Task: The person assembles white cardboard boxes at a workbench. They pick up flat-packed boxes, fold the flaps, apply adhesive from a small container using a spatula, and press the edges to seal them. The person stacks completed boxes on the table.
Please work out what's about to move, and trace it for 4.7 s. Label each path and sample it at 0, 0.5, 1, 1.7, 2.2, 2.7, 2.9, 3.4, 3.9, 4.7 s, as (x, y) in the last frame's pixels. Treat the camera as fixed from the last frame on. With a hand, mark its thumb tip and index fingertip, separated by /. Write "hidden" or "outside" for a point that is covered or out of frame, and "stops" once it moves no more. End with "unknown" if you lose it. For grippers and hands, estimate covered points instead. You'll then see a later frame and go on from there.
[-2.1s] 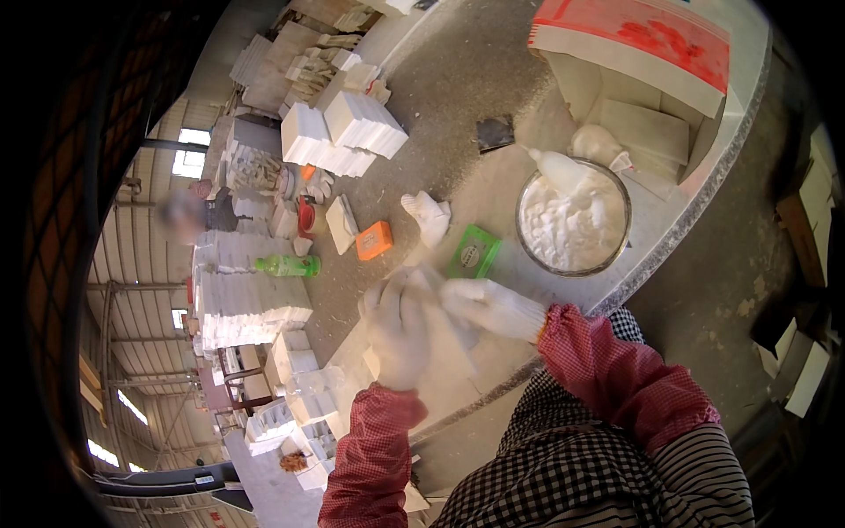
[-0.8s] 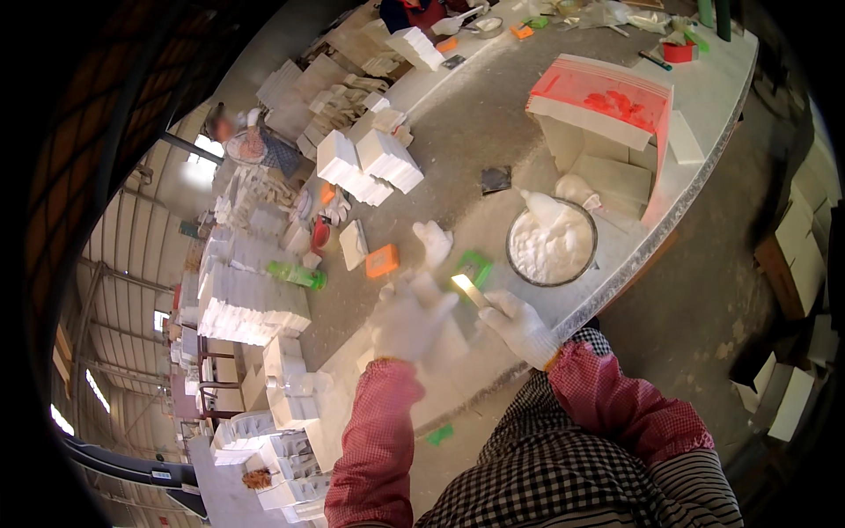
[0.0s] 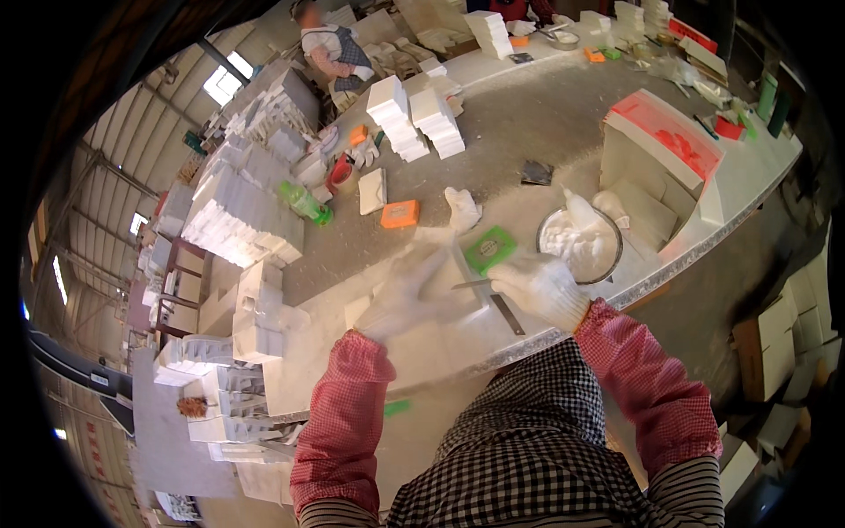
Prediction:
flat metal scraper blade: (471, 284) hidden hidden hidden (491, 290) (491, 267) (475, 268) (468, 336) (437, 348) (437, 358)
white rectangular tile: (430, 280) (434, 282) (436, 283) (439, 282) (436, 284) (426, 292) (429, 313) (435, 360) stops
left hand: (445, 305)/(440, 252) (446, 301)/(438, 254) (442, 302)/(440, 254) (444, 304)/(440, 254) (444, 319)/(436, 253) (432, 330)/(407, 278) (440, 358)/(420, 307) (419, 374)/(431, 357) (433, 335)/(439, 334) (427, 339)/(439, 335)
right hand: (498, 287)/(498, 279) (492, 282)/(486, 277) (488, 286)/(488, 280) (488, 287)/(488, 280) (516, 290)/(517, 284) (505, 287)/(499, 282) (493, 287)/(487, 282) (487, 342)/(487, 346) (450, 346)/(460, 345) (460, 355)/(460, 355)

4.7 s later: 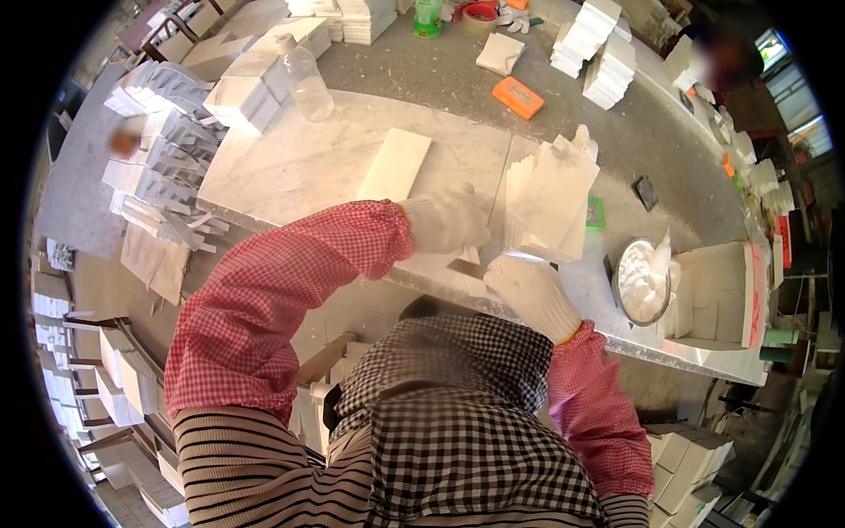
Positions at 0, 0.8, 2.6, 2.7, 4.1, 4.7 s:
flat metal scraper blade: (467, 268) (472, 284) (490, 295) (488, 295) (583, 292) (583, 292)
white rectangular tile: (452, 260) (451, 264) (465, 274) (465, 274) (580, 192) (579, 194)
green sanding block: (594, 214) (594, 214) (594, 214) (594, 214) (575, 224) (622, 201)
left hand: (455, 234)/(466, 237) (461, 235)/(468, 239) (432, 291)/(463, 250) (432, 291)/(462, 250) (564, 229)/(572, 161) (568, 222)/(586, 168)
right hand: (496, 285)/(495, 285) (504, 299)/(501, 296) (498, 313)/(490, 320) (498, 314)/(489, 322) (580, 214)/(590, 205) (621, 203)/(630, 177)

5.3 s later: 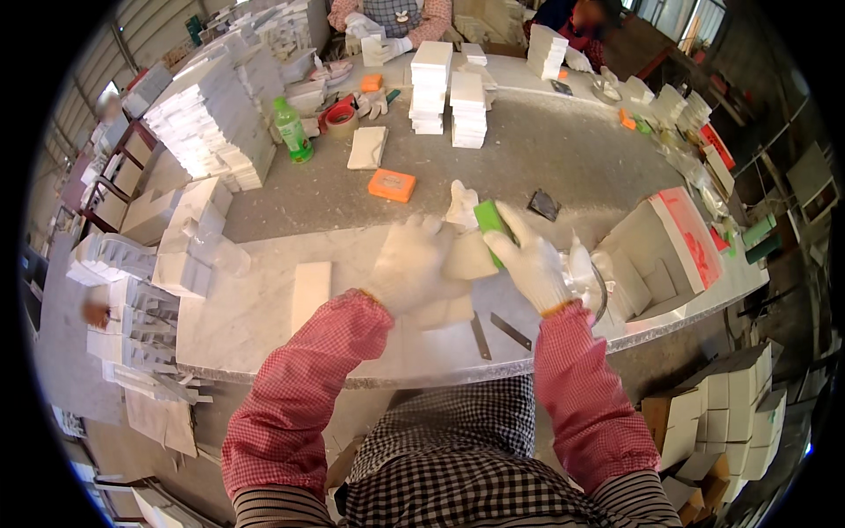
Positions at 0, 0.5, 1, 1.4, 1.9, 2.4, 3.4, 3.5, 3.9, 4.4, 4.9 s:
white rectangular tile: (459, 257) (457, 259) (460, 262) (461, 258) (463, 260) (463, 260) (460, 262) (455, 263) (451, 256) (453, 282) (451, 289)
green sanding block: (494, 232) (496, 244) (503, 263) (503, 255) (508, 268) (510, 278) (505, 266) (488, 238) (524, 251) (491, 280) (486, 248)
left hand: (458, 285)/(455, 233) (459, 284)/(454, 232) (465, 287)/(458, 233) (463, 285)/(457, 235) (460, 288)/(459, 234) (459, 290)/(460, 234) (459, 289)/(459, 233) (458, 288)/(457, 234) (467, 271)/(431, 226) (458, 251)/(431, 218) (459, 252)/(435, 213)
right hand: (492, 236)/(502, 206) (494, 260)/(505, 223) (501, 275)/(511, 232) (502, 268)/(510, 231) (508, 272)/(514, 244) (516, 269)/(510, 254) (504, 276)/(514, 233) (483, 255)/(498, 225) (527, 245)/(534, 236) (498, 286)/(510, 253) (482, 253)/(495, 223)

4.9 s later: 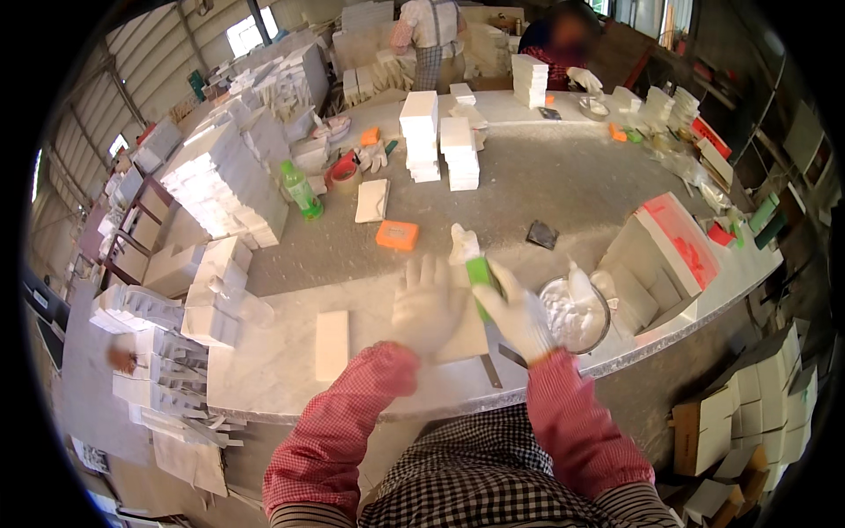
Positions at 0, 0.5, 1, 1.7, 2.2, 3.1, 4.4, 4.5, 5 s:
white rectangular tile: (457, 325) (457, 322) (459, 322) (458, 325) (461, 300) (470, 292) (412, 392) (407, 394) (382, 387)
green sanding block: (483, 284) (481, 278) (488, 281) (486, 276) (494, 283) (515, 257) (493, 301) stops
left hand: (460, 290)/(436, 257) (458, 292)/(438, 257) (462, 292)/(440, 258) (463, 296)/(443, 261) (478, 316)/(433, 271) (475, 337)/(459, 266) (418, 417)/(404, 367) (415, 420)/(397, 375) (386, 411)/(357, 369)
right hand: (478, 289)/(490, 260) (482, 279)/(488, 258) (494, 276)/(493, 262) (489, 271)/(486, 258) (505, 280)/(491, 272) (527, 256)/(512, 237) (403, 352)/(400, 320) (400, 363)/(394, 330) (411, 398)/(404, 367)

